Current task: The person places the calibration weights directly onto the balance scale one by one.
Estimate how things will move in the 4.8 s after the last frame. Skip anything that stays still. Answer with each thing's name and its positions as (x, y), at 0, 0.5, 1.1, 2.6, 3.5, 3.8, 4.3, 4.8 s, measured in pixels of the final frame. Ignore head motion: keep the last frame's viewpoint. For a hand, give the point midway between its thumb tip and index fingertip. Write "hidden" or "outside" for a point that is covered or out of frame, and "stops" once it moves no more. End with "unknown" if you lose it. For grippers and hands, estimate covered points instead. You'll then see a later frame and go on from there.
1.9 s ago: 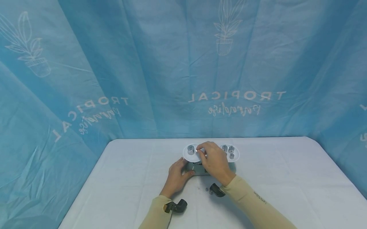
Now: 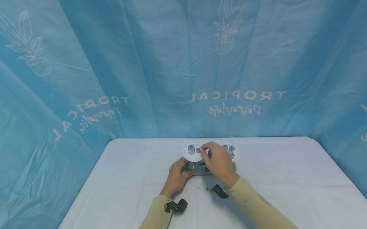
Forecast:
right hand: (202, 150) (205, 156) (209, 166) (211, 186) (211, 190) stops

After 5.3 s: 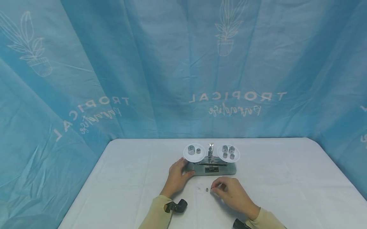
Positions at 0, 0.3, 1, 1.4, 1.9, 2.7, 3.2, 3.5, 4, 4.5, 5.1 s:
small silver calibration weight: (212, 191) (212, 188) (209, 180) (207, 175) (204, 169) (198, 161) (196, 159) (195, 158) stops
right hand: (212, 189) (212, 187) (209, 178) (208, 175) (205, 169) (199, 162) (197, 159) (196, 157) (195, 157) stops

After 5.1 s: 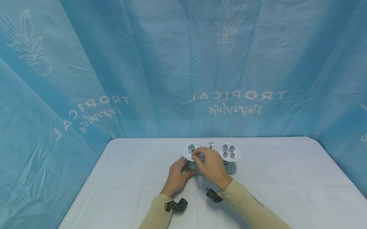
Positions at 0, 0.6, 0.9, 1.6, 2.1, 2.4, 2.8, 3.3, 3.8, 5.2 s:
right hand: (193, 156) (193, 156) (194, 155) (198, 157) (201, 164) (202, 168) (202, 172) (204, 175) (206, 177) (205, 185)

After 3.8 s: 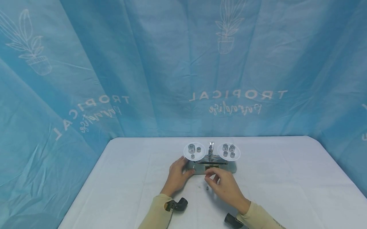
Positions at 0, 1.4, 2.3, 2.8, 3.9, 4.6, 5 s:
right hand: (206, 176) (205, 185) (207, 188) (207, 189) (206, 188) stops

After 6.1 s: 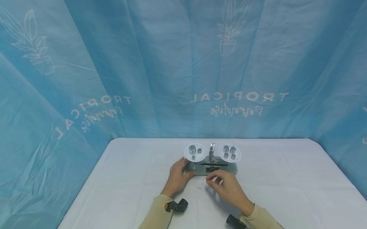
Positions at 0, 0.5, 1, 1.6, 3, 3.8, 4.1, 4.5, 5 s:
tiny silver calibration weight: (206, 181) (206, 176) (205, 170) (204, 165) (201, 156) stops
right hand: (206, 180) (206, 176) (205, 172) (204, 166) (201, 156) stops

